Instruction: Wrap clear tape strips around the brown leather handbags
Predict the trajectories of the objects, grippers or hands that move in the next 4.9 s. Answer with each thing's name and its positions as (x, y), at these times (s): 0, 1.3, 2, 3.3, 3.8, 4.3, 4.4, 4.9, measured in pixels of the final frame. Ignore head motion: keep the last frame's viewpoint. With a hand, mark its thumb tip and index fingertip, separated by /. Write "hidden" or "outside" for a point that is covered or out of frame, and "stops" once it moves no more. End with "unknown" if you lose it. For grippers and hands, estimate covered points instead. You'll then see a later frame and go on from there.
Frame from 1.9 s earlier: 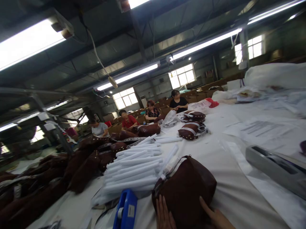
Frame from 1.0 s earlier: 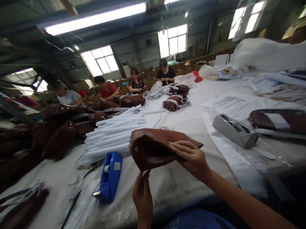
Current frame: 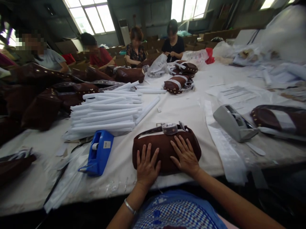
brown leather handbag: (166, 149) (165, 151) (165, 150) (158, 133) (161, 136) (166, 150) (166, 150) (188, 159)
left hand: (158, 162)/(159, 150) (153, 154)/(153, 144) (152, 152)/(152, 140) (113, 141)/(113, 134) (116, 150)/(108, 142) (165, 167)/(161, 156) (168, 172)/(164, 160) (159, 203)/(159, 190)
right hand: (171, 157)/(171, 143) (165, 154)/(161, 142) (159, 155)/(155, 144) unknown

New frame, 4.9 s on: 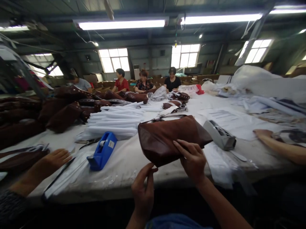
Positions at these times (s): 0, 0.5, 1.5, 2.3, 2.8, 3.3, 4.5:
brown leather handbag: (172, 140) (168, 149) (165, 147) (164, 144) (164, 142) (164, 145) (164, 146)
white foam roll: hidden hidden hidden (123, 125) (168, 146) (175, 155) (172, 141)
left hand: (151, 172)/(151, 164) (162, 148)/(161, 138) (160, 164)/(162, 150) unknown
right hand: (184, 150)/(176, 141) (170, 160)/(163, 155) (168, 147)/(169, 138) (140, 130)/(138, 128) (197, 151)/(193, 147) (193, 158)/(190, 154) (183, 165)/(176, 159)

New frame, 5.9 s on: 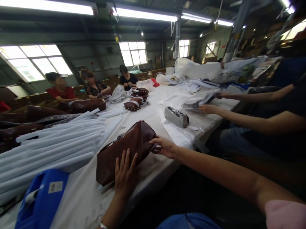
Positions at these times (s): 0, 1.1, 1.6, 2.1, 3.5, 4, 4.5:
brown leather handbag: (126, 153) (121, 148) (121, 145) (131, 153) stops
clear plastic wrapping strip: hidden hidden hidden hidden (141, 125) (131, 128) (124, 132)
left hand: (136, 165)/(136, 153) (124, 161)/(126, 147) (123, 159)/(123, 145) (133, 165)/(139, 155) (139, 159)/(143, 150) stops
right hand: (150, 143)/(151, 138) (159, 146)/(159, 148) (144, 151)/(144, 142) (146, 125)/(145, 123) (139, 127)/(136, 125) (130, 129)/(129, 129) (131, 134)/(130, 137)

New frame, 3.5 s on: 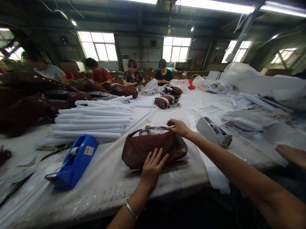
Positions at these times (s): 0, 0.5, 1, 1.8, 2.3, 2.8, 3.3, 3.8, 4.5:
clear plastic wrapping strip: (171, 127) (160, 125) (151, 126) (169, 138) (172, 146) (171, 148) (168, 142) (168, 142) (168, 145)
right hand: (168, 128)/(166, 125) (158, 126)/(157, 126) (157, 131)/(155, 133) (172, 143)/(171, 144) (180, 165)/(170, 164) (169, 149)/(170, 135) (168, 151)/(168, 137) (171, 153)/(168, 140) (174, 158)/(169, 147)

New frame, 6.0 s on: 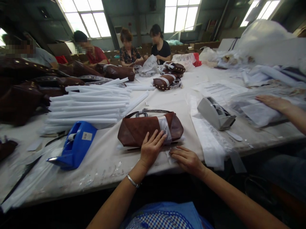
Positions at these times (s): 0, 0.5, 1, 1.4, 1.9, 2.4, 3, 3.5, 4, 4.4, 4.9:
clear plastic wrapping strip: (165, 130) (166, 130) (166, 130) (164, 128) (165, 128) (169, 145) (169, 149) (165, 128) (165, 132) stops
left hand: (163, 143)/(167, 135) (164, 144)/(168, 136) (163, 144)/(168, 137) (163, 145)/(168, 139) (164, 152)/(169, 145) stops
right hand: (178, 158)/(169, 156) (181, 163)/(170, 161) (180, 166)/(170, 164) (168, 139)/(163, 127) (165, 136)/(161, 123) (156, 130)/(157, 118) (149, 126)/(148, 116) (133, 131)/(133, 119) (180, 175)/(173, 159) (177, 163)/(168, 157) (177, 154)/(169, 154)

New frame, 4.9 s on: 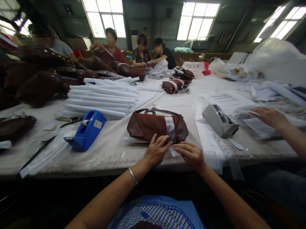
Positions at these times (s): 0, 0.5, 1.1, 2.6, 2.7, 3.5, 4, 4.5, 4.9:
small piece of clear tape: hidden hidden hidden hidden hidden hidden (238, 136) (242, 141) (208, 148)
right hand: (180, 151)/(172, 149) (176, 136)/(170, 135) (178, 139)/(172, 138) unknown

